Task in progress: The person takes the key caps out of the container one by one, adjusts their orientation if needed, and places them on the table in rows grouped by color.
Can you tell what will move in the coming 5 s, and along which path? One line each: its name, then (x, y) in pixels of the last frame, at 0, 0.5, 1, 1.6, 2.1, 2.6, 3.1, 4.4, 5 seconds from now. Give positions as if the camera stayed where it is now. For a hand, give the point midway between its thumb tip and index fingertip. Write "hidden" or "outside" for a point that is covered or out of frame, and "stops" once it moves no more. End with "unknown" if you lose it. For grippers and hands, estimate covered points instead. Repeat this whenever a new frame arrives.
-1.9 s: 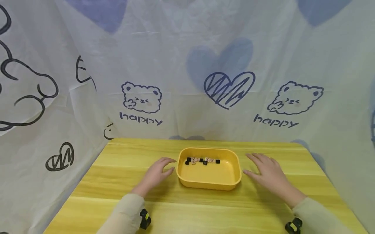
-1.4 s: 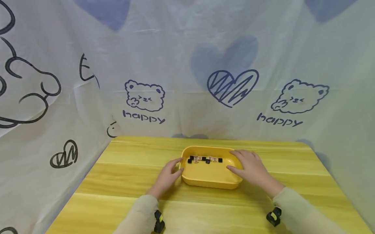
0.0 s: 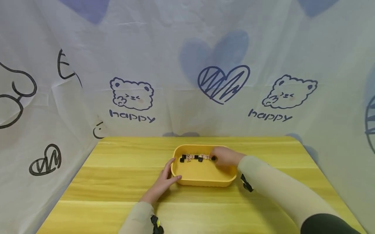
black key cap: (214, 158) (219, 164) (221, 165) (217, 166) (206, 178) (196, 189) (194, 192) stops
right hand: (212, 159) (216, 162) (218, 164) (213, 165) (204, 176) (196, 186) (193, 190) (199, 174) (201, 159)

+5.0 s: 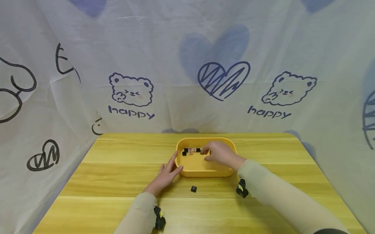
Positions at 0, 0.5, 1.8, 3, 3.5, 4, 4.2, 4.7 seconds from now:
black key cap: (202, 153) (202, 153) (209, 157) (210, 165) (202, 183) (201, 190) stops
right hand: (200, 155) (200, 153) (205, 157) (207, 165) (199, 181) (197, 188) stops

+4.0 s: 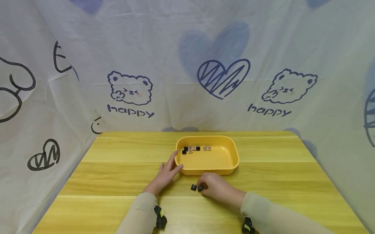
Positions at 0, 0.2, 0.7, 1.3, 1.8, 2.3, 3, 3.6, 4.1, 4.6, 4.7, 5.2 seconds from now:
black key cap: (184, 152) (184, 152) (184, 152) (184, 152) (184, 152) (184, 152) (184, 152) (185, 154) (191, 163) (199, 161) (201, 160) (208, 161)
right hand: (197, 186) (197, 186) (196, 186) (197, 183) (199, 163) (189, 154) (184, 153) (184, 155) (190, 162) (197, 160) (199, 159) (204, 160)

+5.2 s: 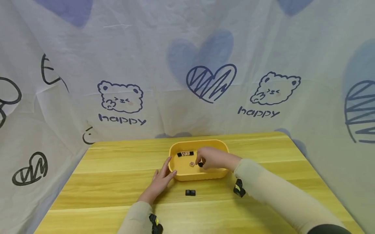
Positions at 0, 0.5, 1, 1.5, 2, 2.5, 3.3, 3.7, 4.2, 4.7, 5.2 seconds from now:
black key cap: (200, 164) (202, 173) (202, 187) (199, 191) stops
right hand: (197, 164) (200, 173) (200, 185) (198, 189) (196, 190) (196, 190) (196, 179) (193, 164) (189, 157) stops

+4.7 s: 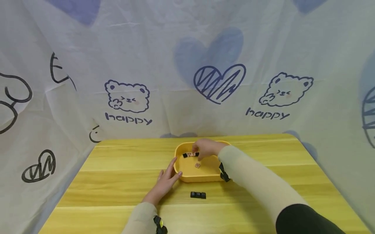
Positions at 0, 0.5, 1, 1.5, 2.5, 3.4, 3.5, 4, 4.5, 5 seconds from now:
black key cap: (197, 154) (197, 156) (201, 166) (206, 166) (214, 168) (209, 189) (209, 192) (210, 195) stops
right hand: (194, 154) (194, 155) (200, 164) (204, 165) (209, 170) (207, 186) (207, 189) (208, 192) stops

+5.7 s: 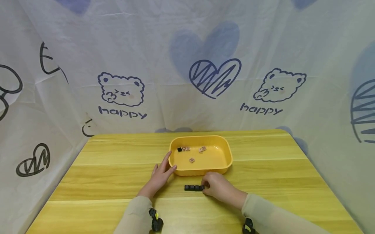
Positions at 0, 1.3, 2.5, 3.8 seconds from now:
right hand: (200, 186) (186, 155) (179, 152) (195, 160)

